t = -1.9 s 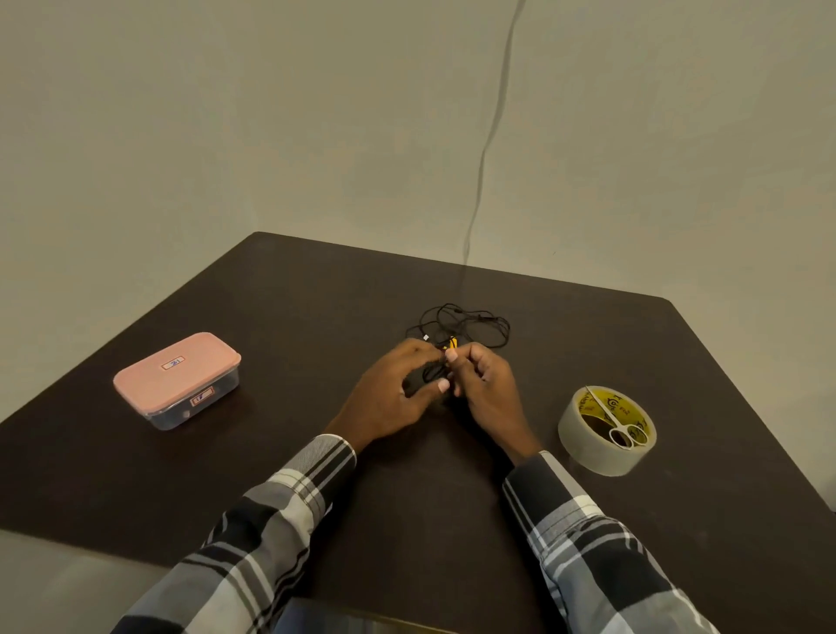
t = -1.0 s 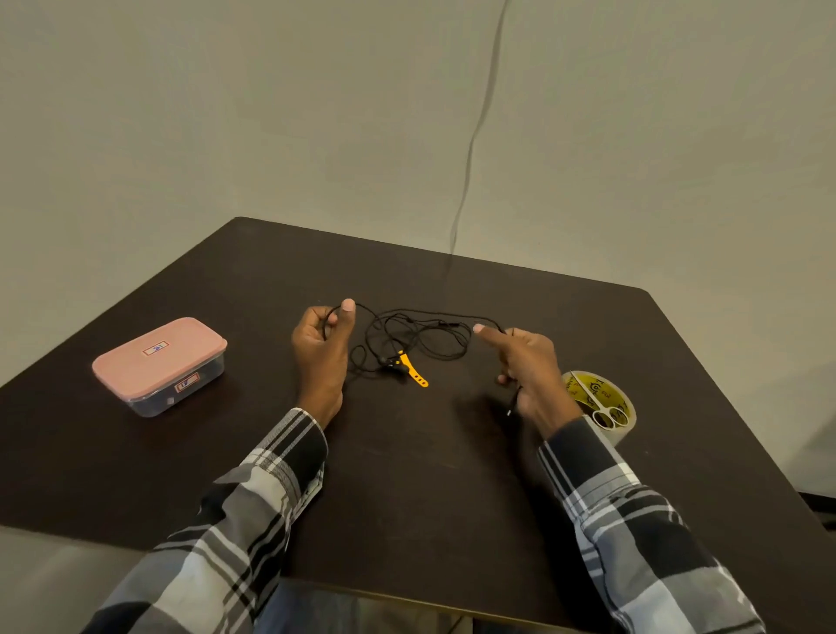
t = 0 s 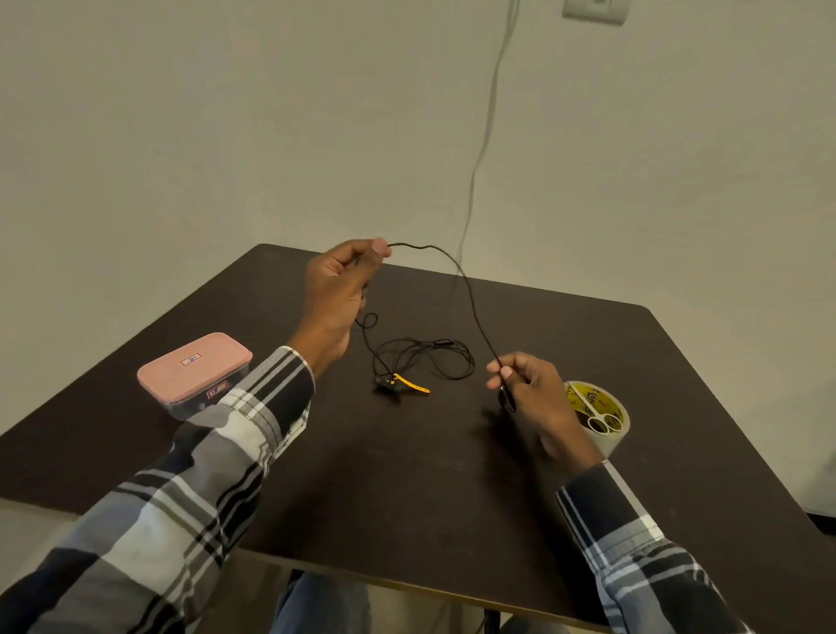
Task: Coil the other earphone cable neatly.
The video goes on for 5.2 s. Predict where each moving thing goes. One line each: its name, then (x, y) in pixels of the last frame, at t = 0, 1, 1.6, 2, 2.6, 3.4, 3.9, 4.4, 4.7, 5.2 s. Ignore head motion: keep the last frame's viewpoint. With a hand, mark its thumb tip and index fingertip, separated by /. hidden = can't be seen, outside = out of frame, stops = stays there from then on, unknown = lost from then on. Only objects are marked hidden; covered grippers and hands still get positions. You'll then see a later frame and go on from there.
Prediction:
black earphones with yellow strap: (410, 353) (422, 362) (407, 354) (411, 358) (429, 359) (433, 364) (445, 364) (432, 367) (442, 367) (454, 365)
left hand: (382, 240)/(390, 251) (472, 261)/(469, 272) (386, 264)/(392, 287) (410, 248)/(427, 279) (429, 241)/(440, 279) (447, 284)/(446, 312) (423, 295)/(425, 310) (423, 292)/(432, 278) (439, 297)/(452, 280) (437, 293)/(454, 298)
right hand: (505, 369)/(488, 370) (477, 271)/(468, 270) (589, 252)/(575, 255) (491, 290)/(482, 294) (474, 289)/(473, 297) (474, 273)/(472, 282) (578, 213)/(566, 218) (475, 296)/(464, 303) (437, 300)/(434, 316) (474, 282)/(465, 304)

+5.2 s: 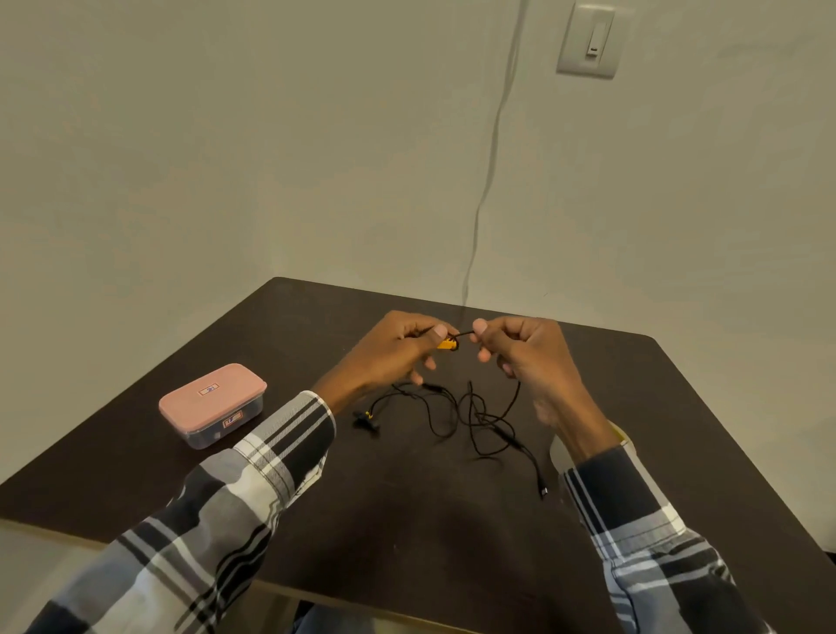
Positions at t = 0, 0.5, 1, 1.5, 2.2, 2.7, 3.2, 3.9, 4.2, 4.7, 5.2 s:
black earphones with yellow strap: (460, 396) (445, 389) (439, 391) (473, 291) (472, 281) (465, 269) (464, 375) (483, 280) (443, 388) (469, 400) (473, 399)
left hand: (443, 328)/(459, 332) (447, 309)/(449, 317) (420, 287)/(425, 300) (421, 287)/(421, 303) (432, 297)/(437, 315) (427, 306)/(435, 328) (438, 294)/(442, 321) (406, 316)/(412, 341) (408, 313)/(420, 334) (419, 331)/(436, 343) (427, 338)/(431, 349)
right hand: (477, 317)/(469, 338) (444, 338)/(444, 343) (485, 338)/(498, 339) (530, 278)/(533, 278) (519, 247)/(505, 267) (582, 236)/(564, 237) (432, 309)/(424, 311) (576, 225)/(559, 238) (496, 314)/(492, 304) (453, 318)/(447, 323) (458, 317)/(452, 321)

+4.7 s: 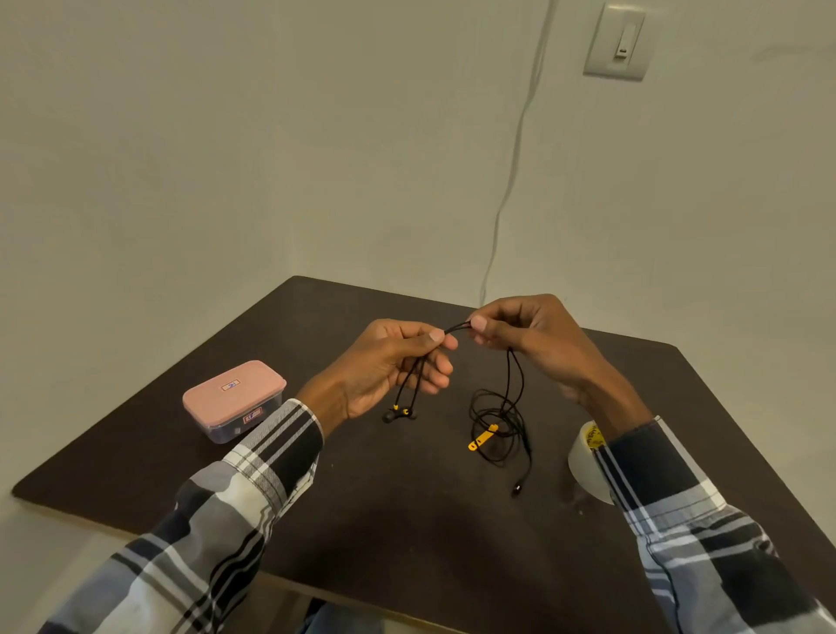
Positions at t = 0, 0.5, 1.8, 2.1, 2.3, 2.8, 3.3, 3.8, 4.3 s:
black earphones with yellow strap: (490, 404) (494, 404) (443, 362) (463, 364) (466, 358) (458, 335) (456, 422) (431, 369) (456, 367)
left hand: (442, 333)/(458, 345) (449, 341)/(452, 351) (433, 238)/(472, 289) (445, 305)/(454, 329) (460, 334)/(442, 360) (466, 350)/(464, 403) (483, 373)/(518, 399) (446, 291)/(494, 287) (471, 334)/(493, 332)
right hand: (476, 322)/(469, 326) (481, 320)/(474, 324) (451, 373)/(437, 383) (474, 375)/(465, 382) (482, 363)/(488, 374) (464, 310)/(475, 326) (468, 306)/(471, 323) (437, 385)/(419, 394) (482, 353)/(480, 373)

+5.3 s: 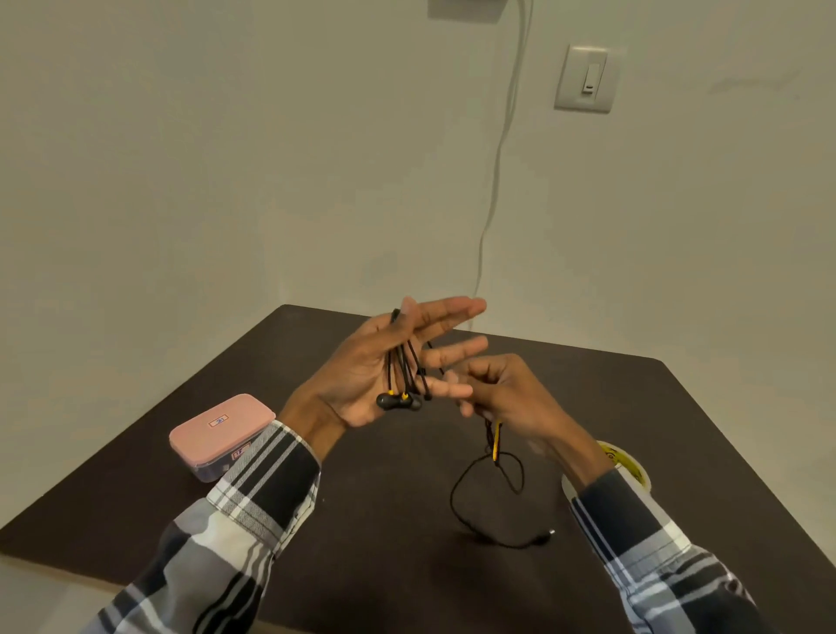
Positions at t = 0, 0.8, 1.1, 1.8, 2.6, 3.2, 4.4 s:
black earphones with yellow strap: (421, 382) (479, 388) (463, 392) (444, 360) (428, 340) (386, 395) (428, 401)
left hand: (420, 305)/(478, 313) (484, 393)/(470, 427) (457, 384)/(438, 421) (421, 354)/(408, 390) (394, 338)/(385, 375) (423, 337)/(416, 374) (442, 382)/(443, 416)
right hand: (448, 374)/(439, 391) (485, 370)/(486, 390) (477, 418)/(487, 416) (509, 369)/(510, 364) (575, 346)/(567, 342) (411, 424)/(398, 384) (495, 356)/(486, 367)

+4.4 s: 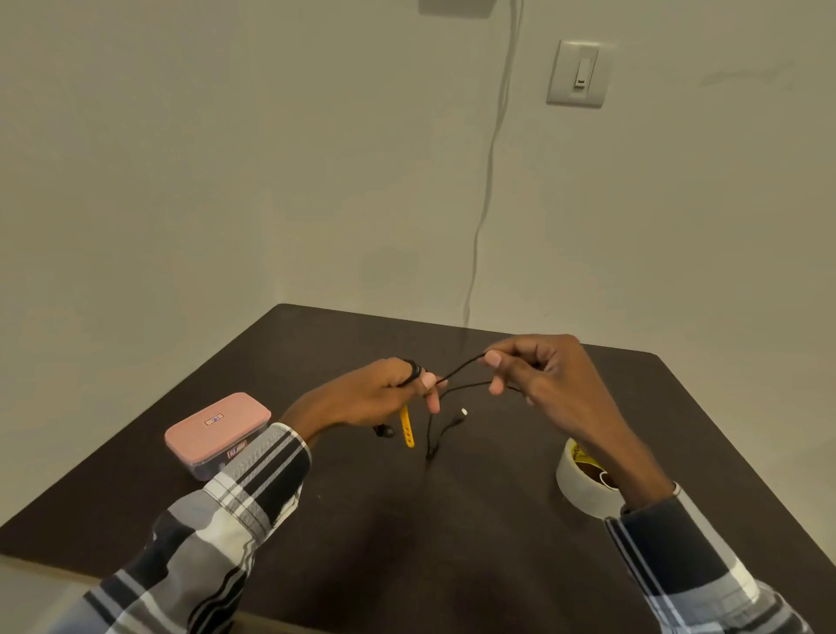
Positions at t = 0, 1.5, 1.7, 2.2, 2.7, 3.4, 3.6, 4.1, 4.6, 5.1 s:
black earphones with yellow strap: (421, 397) (416, 391) (421, 416) (430, 425) (394, 345) (416, 430) (434, 454) (427, 407) (421, 391) (425, 395)
left hand: (435, 378)/(436, 412) (439, 354)/(443, 393) (448, 375)/(455, 426) (466, 357)/(454, 415) (399, 272)/(406, 322) (458, 384)/(449, 436) (474, 395)/(452, 439) (453, 333)/(435, 387) (428, 323)/(426, 369) (446, 315)/(437, 366)
right hand: (487, 351)/(477, 362) (473, 368)/(467, 385) (483, 335)/(477, 350) (457, 340)/(454, 350) (422, 432)/(414, 445) (474, 373)/(472, 386) (469, 366)/(468, 370) (439, 411)/(425, 427) (439, 460)/(427, 440) (446, 445)/(437, 427)

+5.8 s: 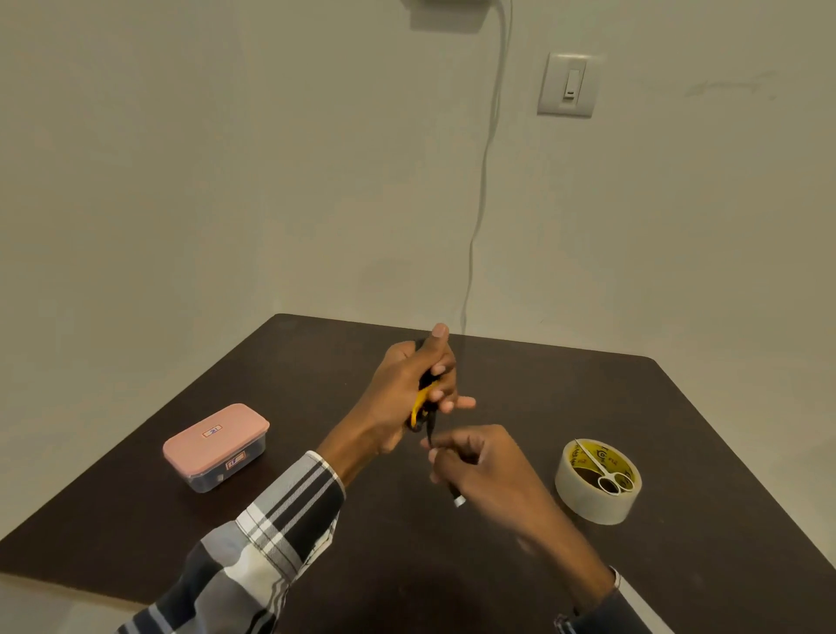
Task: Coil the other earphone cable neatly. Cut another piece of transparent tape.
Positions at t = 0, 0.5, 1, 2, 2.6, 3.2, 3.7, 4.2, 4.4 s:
black earphones with yellow strap: (423, 399) (431, 431) (415, 428) (517, 462) (527, 468) (502, 443) (468, 395) (455, 386) (453, 384)
roll of transparent tape: (598, 481) (598, 481) (598, 481) (598, 481) (598, 481) (579, 468) (544, 462) (524, 453) (519, 448)
small metal scissors: (606, 475) (606, 475) (606, 475) (602, 469) (610, 449) (591, 470) (579, 432) (568, 425) (564, 420)
left hand: (448, 328)/(439, 377) (476, 368)/(464, 417) (444, 361)/(439, 413) (569, 499)/(544, 450) (565, 494)/(561, 487) (531, 456)/(532, 464) (487, 411)/(494, 413) (474, 399)/(480, 406) (467, 398)/(477, 403)
right hand: (437, 451)/(425, 462) (451, 432)/(447, 424) (454, 390)/(468, 381) (601, 474)/(610, 469) (593, 468)/(607, 461) (577, 487)/(585, 473) (552, 447)/(550, 443) (536, 437)/(531, 430) (532, 432)/(526, 425)

